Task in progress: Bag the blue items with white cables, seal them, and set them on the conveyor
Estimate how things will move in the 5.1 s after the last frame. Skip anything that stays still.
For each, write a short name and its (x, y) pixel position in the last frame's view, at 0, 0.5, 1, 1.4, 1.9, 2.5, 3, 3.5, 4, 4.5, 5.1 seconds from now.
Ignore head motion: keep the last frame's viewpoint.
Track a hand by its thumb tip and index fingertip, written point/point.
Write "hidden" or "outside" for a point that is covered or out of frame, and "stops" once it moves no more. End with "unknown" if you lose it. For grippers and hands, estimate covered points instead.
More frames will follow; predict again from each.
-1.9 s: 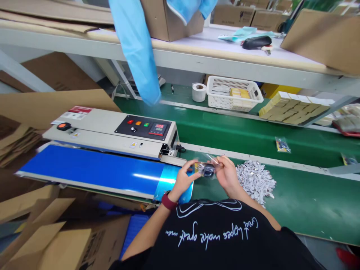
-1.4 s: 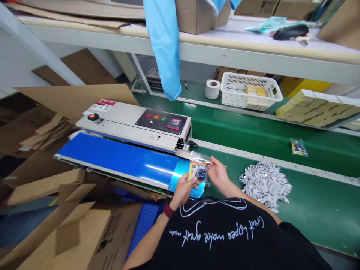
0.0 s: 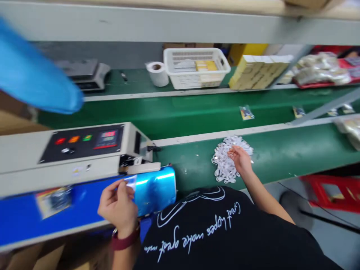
clear bag with blue item and yellow card: (246, 113) (246, 113) (249, 108) (254, 115) (244, 133) (213, 155) (202, 165) (201, 164) (196, 161) (194, 162) (170, 176)
coiled white cable: hidden hidden (258, 156) (282, 119) (247, 128) (210, 149) (199, 169) (195, 165) hidden hidden hidden
left hand: (126, 183)/(124, 182) (228, 130)/(227, 131) (247, 109)/(245, 110) (246, 116)/(243, 119) (234, 132)/(230, 136) (208, 148)/(205, 154) (201, 162)/(202, 156) (192, 155)/(195, 158) (186, 149)/(188, 160) (182, 154)/(185, 158) (166, 186)/(164, 181)
right hand: (235, 149)/(234, 149) (252, 162)/(253, 158) (267, 160)/(266, 159) (285, 121)/(284, 119) (255, 125)/(253, 124) (221, 151)/(214, 149) (211, 159)/(212, 146) (213, 155)/(213, 158) (207, 153)/(212, 147) (204, 152)/(208, 148) (186, 158)/(184, 159)

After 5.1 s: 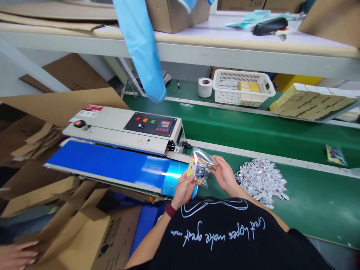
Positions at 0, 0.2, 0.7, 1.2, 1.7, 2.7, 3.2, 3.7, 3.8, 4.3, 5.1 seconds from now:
clear bag with blue item and yellow card: (201, 167) (183, 172) (174, 172) (155, 166) (130, 158) hidden hidden hidden hidden hidden hidden
clear bag with blue item and yellow card: (336, 155) (336, 155) (336, 155) (336, 155) (336, 155) (336, 155) (299, 145) (291, 142) (286, 148) (273, 167) (251, 175)
coiled white cable: hidden hidden hidden hidden hidden hidden hidden hidden (306, 195) (317, 159) (281, 162)
left hand: (194, 175)/(193, 171) (179, 179)/(177, 176) (170, 178)/(169, 177) (154, 171)/(151, 170) (120, 180)/(112, 180) (275, 151)/(275, 152) (310, 145)/(309, 142) (304, 139)/(302, 140) (303, 140)/(301, 142) (299, 154)/(295, 156) (264, 159)/(260, 161)
right hand: (218, 157)/(215, 158) (218, 162)/(216, 162) (210, 171)/(208, 173) (216, 171)/(214, 173) (223, 169)/(221, 170) (266, 202)/(265, 198) unknown

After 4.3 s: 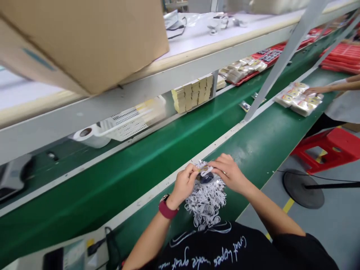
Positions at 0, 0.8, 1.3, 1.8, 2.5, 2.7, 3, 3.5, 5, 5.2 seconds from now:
clear bag with blue item and yellow card: (205, 175) (169, 240) outside outside outside outside outside outside outside outside
coiled white cable: (206, 170) (176, 218) outside outside hidden hidden hidden hidden hidden hidden
left hand: (197, 172)/(197, 175) (164, 225)/(164, 230) outside outside outside outside outside outside outside outside
right hand: (213, 170)/(207, 167) (185, 220)/(176, 221) outside outside outside outside outside outside outside outside

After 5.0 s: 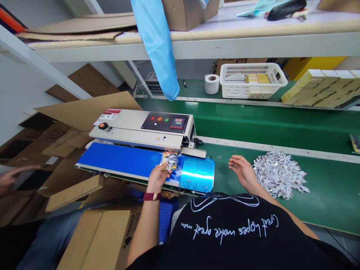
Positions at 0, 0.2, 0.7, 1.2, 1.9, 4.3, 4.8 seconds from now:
clear bag with blue item and yellow card: (170, 160) (159, 159) (134, 155) (134, 155) hidden hidden hidden
clear bag with blue item and yellow card: (355, 143) (355, 143) (355, 143) (355, 143) (355, 143) (355, 143) (340, 131)
left hand: (169, 163)/(168, 163) (156, 162)/(154, 161) (122, 168)/(120, 167) (120, 177)/(117, 177) (120, 181)/(119, 181) (315, 146)/(314, 147) (327, 131)/(328, 132)
right hand: (234, 160)/(234, 157) (237, 161)/(237, 159) (239, 165)/(239, 162) (236, 165)/(235, 164) (230, 165)/(230, 165) unknown

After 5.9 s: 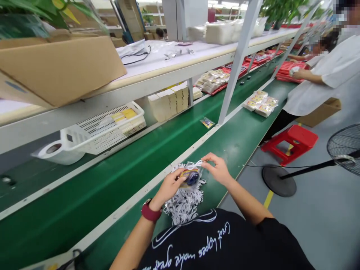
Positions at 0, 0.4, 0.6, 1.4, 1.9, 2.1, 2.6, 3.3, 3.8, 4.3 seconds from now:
clear bag with blue item and yellow card: (191, 178) (182, 206) (176, 220) outside outside outside outside outside outside outside
coiled white cable: (195, 165) (186, 190) (182, 204) hidden hidden hidden hidden hidden hidden hidden
left hand: (186, 175)/(190, 169) (179, 196)/(186, 189) (175, 210)/(183, 205) (143, 261)/(154, 240) (126, 262)/(135, 245) outside/(126, 260) outside outside outside outside
right hand: (204, 162)/(203, 161) (194, 183)/(192, 181) (190, 195)/(186, 194) (159, 262)/(149, 244) (146, 242)/(147, 239) (143, 246)/(147, 248) (133, 246)/(140, 247) outside outside outside

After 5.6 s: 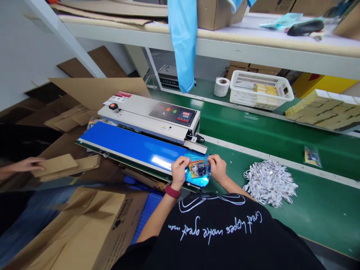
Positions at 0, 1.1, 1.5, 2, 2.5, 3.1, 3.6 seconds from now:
clear bag with blue item and yellow card: (198, 169) (196, 163) (192, 163) (188, 156) (168, 149) (146, 138) hidden
left hand: (189, 159)/(190, 162) (190, 161)/(189, 159) (188, 159)/(188, 159) (187, 147)/(185, 151) (164, 141)/(163, 144) (157, 153)/(159, 155) (251, 162)/(249, 165)
right hand: (209, 159)/(207, 161) (205, 153)/(206, 156) (201, 159)/(202, 162) (200, 153)/(201, 157) (178, 149)/(180, 153) (184, 170)/(186, 175) (275, 208)/(273, 208)

